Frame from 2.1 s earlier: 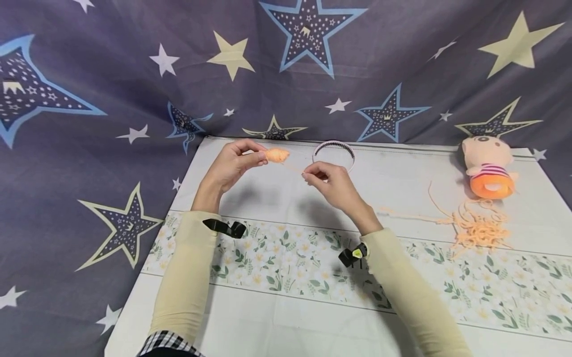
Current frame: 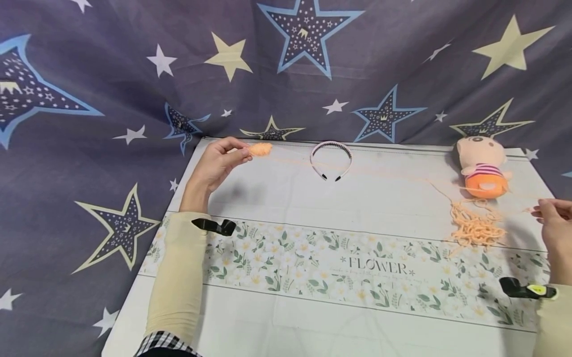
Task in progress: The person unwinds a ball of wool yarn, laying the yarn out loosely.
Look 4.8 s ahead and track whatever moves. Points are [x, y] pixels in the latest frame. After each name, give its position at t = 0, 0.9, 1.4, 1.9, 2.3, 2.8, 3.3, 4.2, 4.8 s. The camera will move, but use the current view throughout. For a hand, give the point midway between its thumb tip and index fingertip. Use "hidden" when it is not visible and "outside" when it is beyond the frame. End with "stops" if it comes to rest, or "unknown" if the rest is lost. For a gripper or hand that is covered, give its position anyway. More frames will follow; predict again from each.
small ball of orange yarn: [260, 150] [258, 170] [245, 139] [252, 144] [261, 147] [271, 150] [282, 158] [275, 153] [263, 150]
left hand: [242, 151] [244, 162] [227, 139] [233, 141] [242, 144] [252, 146] [264, 154] [255, 150] [245, 148]
right hand: [536, 198] [558, 204] [551, 208] [534, 230] [517, 222] [438, 167] [320, 164] [369, 156] [473, 174]

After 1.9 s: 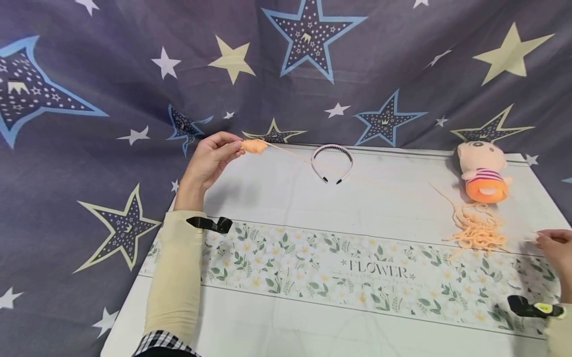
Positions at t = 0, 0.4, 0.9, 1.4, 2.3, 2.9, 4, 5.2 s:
small ball of orange yarn: [255, 146] [264, 149] [273, 152] [285, 161] [278, 155] [266, 152] [257, 147] [279, 150]
left hand: [236, 143] [245, 146] [255, 148] [267, 156] [258, 152] [247, 150] [238, 144] [260, 146]
right hand: [534, 235] [517, 226] [439, 170] [322, 167] [371, 159] [474, 178] [532, 226] [391, 158]

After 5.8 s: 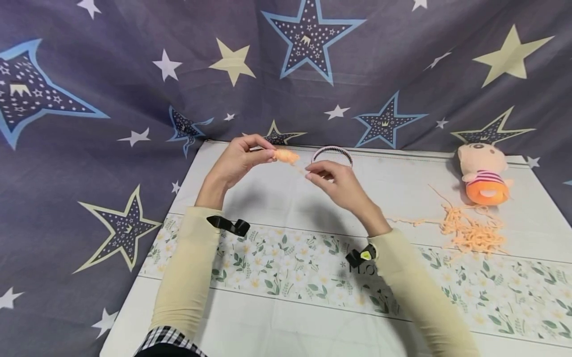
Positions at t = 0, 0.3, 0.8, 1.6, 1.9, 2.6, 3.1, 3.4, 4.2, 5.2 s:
small ball of orange yarn: [286, 156] [287, 157] [280, 156] [270, 154] [266, 153] [262, 149] [267, 150] [270, 150] [277, 152] [278, 153]
left hand: [268, 152] [269, 152] [262, 153] [252, 152] [248, 151] [244, 147] [249, 148] [251, 147] [259, 149] [259, 150]
right hand: [302, 173] [297, 175] [355, 155] [499, 179] [543, 200] unknown

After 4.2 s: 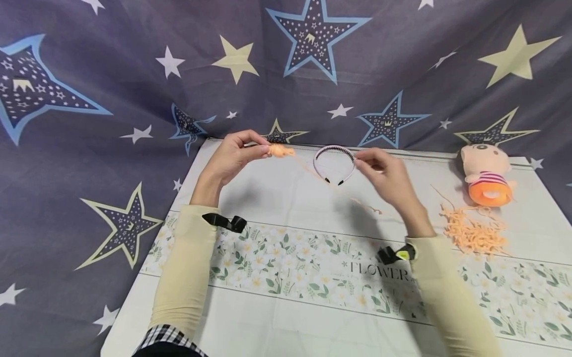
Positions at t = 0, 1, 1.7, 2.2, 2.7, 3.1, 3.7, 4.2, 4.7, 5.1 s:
small ball of orange yarn: [281, 151] [281, 152] [274, 151] [268, 150] [264, 149] [268, 148] [274, 151] [281, 151] [286, 154] [287, 155]
left hand: [262, 148] [262, 149] [256, 148] [251, 147] [248, 146] [249, 146] [255, 148] [263, 148] [268, 150] [269, 151]
right hand: [349, 160] [345, 152] [449, 164] [519, 183] [559, 210] [529, 222] [495, 223] [460, 193] [362, 170] [312, 177]

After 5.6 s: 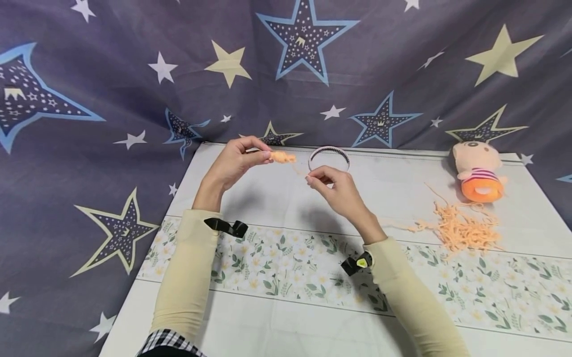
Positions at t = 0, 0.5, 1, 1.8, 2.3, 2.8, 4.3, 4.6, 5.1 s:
small ball of orange yarn: [282, 157] [279, 156] [272, 155] [268, 154] [265, 153] [261, 150] [273, 151] [274, 152] [277, 154]
left hand: [264, 154] [261, 153] [254, 152] [250, 152] [246, 150] [242, 148] [253, 149] [255, 150] [257, 151]
right hand: [302, 178] [338, 163] [390, 161] [484, 183] [528, 204] unknown

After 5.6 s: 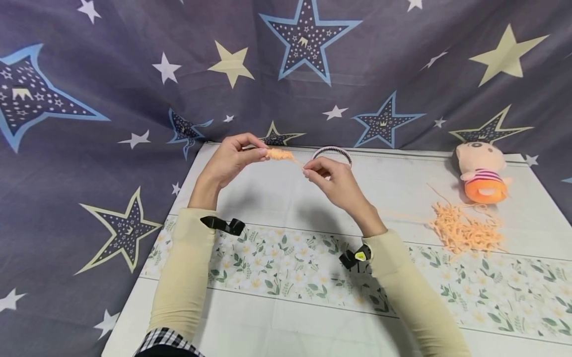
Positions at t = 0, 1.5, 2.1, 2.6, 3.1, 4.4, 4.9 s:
small ball of orange yarn: [280, 154] [270, 151] [266, 152] [260, 149] [257, 146] [268, 150] [271, 151]
left hand: [260, 151] [250, 149] [248, 149] [241, 148] [239, 144] [249, 146] [252, 148]
right hand: [299, 171] [446, 167] [505, 189] [547, 212] [542, 229] [449, 172] [356, 157]

